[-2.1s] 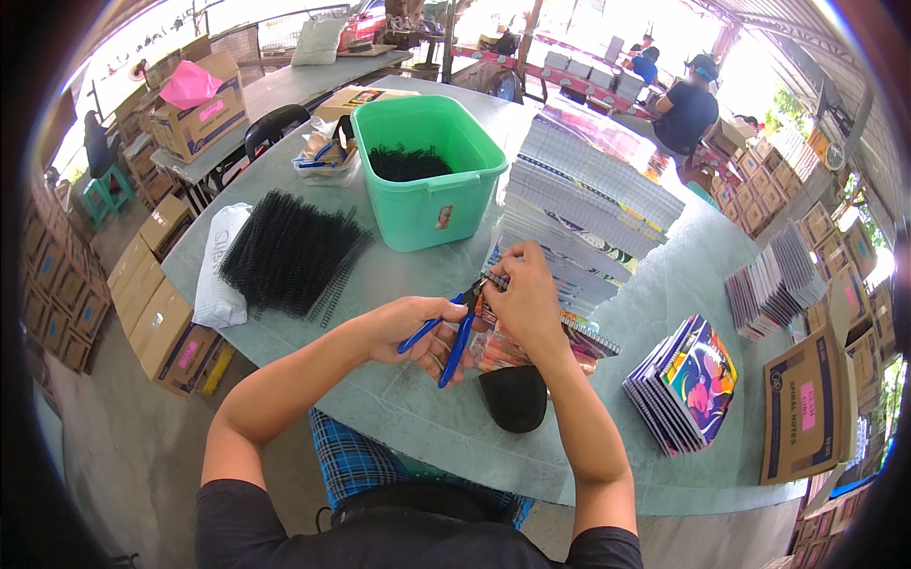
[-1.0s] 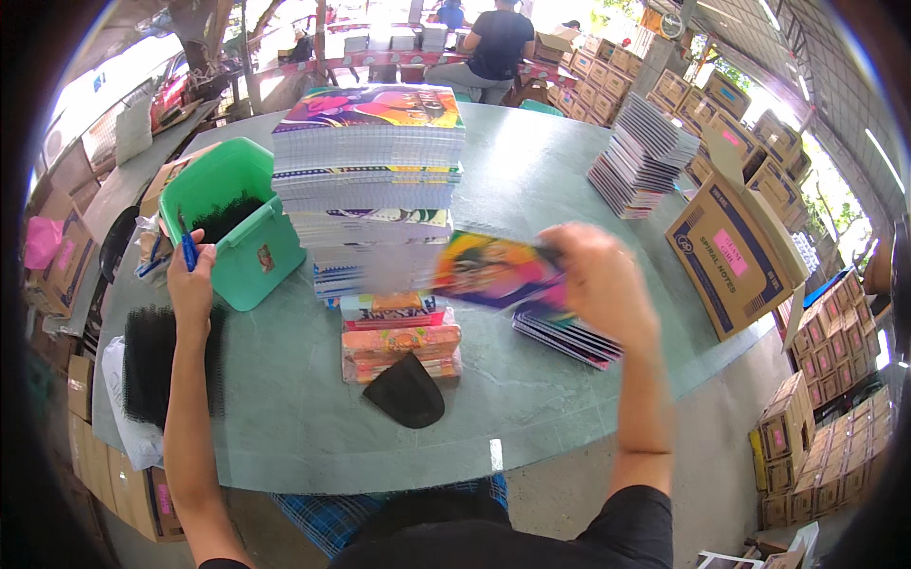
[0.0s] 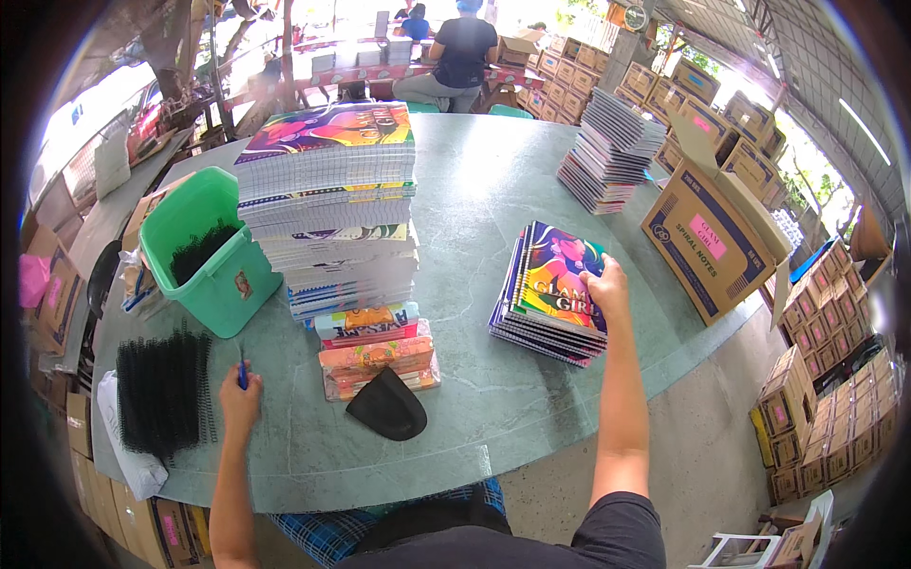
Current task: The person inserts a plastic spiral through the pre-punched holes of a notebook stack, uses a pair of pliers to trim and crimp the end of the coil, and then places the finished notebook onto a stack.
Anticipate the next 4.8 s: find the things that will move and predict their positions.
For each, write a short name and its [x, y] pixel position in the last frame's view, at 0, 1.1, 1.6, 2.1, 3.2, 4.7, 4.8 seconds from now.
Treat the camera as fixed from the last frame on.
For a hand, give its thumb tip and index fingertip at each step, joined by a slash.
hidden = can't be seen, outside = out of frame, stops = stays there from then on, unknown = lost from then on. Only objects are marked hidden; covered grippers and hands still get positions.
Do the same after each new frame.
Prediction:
blue-handled pliers: [242, 371] [275, 386] [275, 385] [270, 391] stops
punched notebook with blue back cover: [330, 129] [330, 129] [346, 136] [213, 336] [402, 316] [375, 317] [373, 320]
loose colorful cover sheet: hidden hidden hidden [275, 207] [456, 260] [346, 158] [346, 158]
left hand: [258, 377]/[247, 364] [287, 394]/[262, 374] [289, 395]/[262, 375] [231, 333]/[180, 277] [353, 347]/[333, 310] [183, 401]/[174, 404] [173, 399]/[169, 403]
right hand: [580, 275]/[606, 254] [242, 245]/[229, 229] [274, 187]/[261, 170] [236, 344]/[175, 300] [461, 253]/[481, 217] [425, 274]/[427, 280] [427, 279]/[426, 281]

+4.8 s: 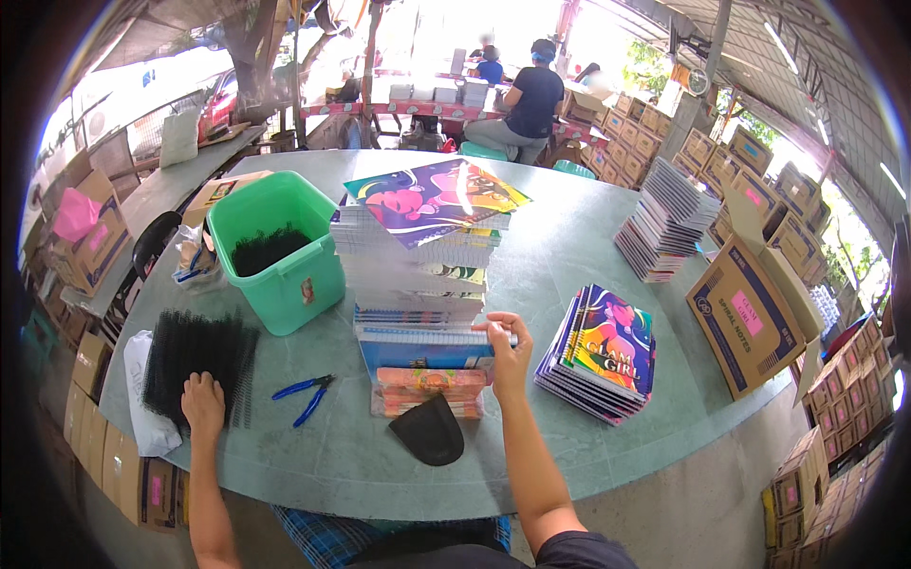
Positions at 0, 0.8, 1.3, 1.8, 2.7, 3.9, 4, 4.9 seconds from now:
black plastic spiral coil: hidden [368, 445] [322, 473] [312, 359] [339, 413] [305, 326] [289, 355] [326, 394]
left hand: [208, 379]/[202, 380] [349, 347]/[341, 325] [368, 488]/[363, 467] [327, 357]/[323, 345] [341, 416]/[339, 404] [306, 328]/[310, 324] [289, 334]/[295, 326] [349, 352]/[344, 347]
right hand: [490, 321]/[487, 323] [492, 314]/[491, 318] [492, 314]/[488, 324] [395, 340]/[392, 314] [364, 354]/[388, 341] [390, 388]/[369, 371] [391, 394]/[370, 377] [372, 353]/[376, 342]

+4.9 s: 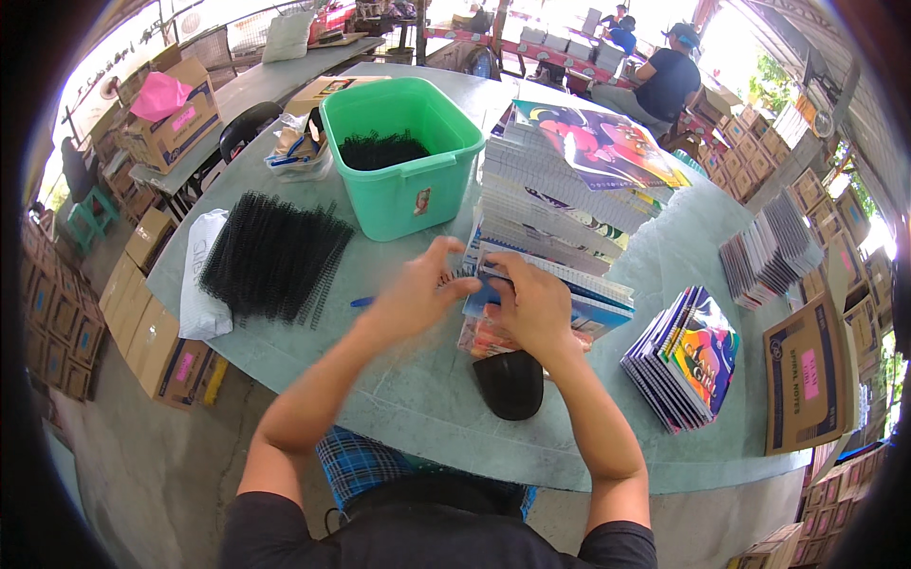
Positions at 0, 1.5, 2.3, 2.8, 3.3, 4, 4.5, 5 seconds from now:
black plastic spiral coil: [424, 316] [402, 278] [403, 264] [400, 263] [422, 261] [419, 260] [421, 256] [401, 269]
black rubber pad: [508, 384] [474, 312] [448, 382] [436, 341] [431, 269] [410, 254] [405, 288] [440, 387]
left hand: [462, 276]/[457, 269] [436, 291]/[428, 268] [443, 372]/[438, 343] [427, 332]/[422, 302] [425, 290]/[430, 250] [380, 254]/[367, 206] [398, 285]/[397, 250] [441, 295]/[441, 272]
right hand: [487, 284]/[495, 273] [528, 294]/[537, 288] [460, 277]/[467, 262] [464, 269]/[473, 262] [498, 280]/[502, 266] [467, 273]/[469, 256] [467, 269]/[477, 257] [468, 276]/[474, 264]

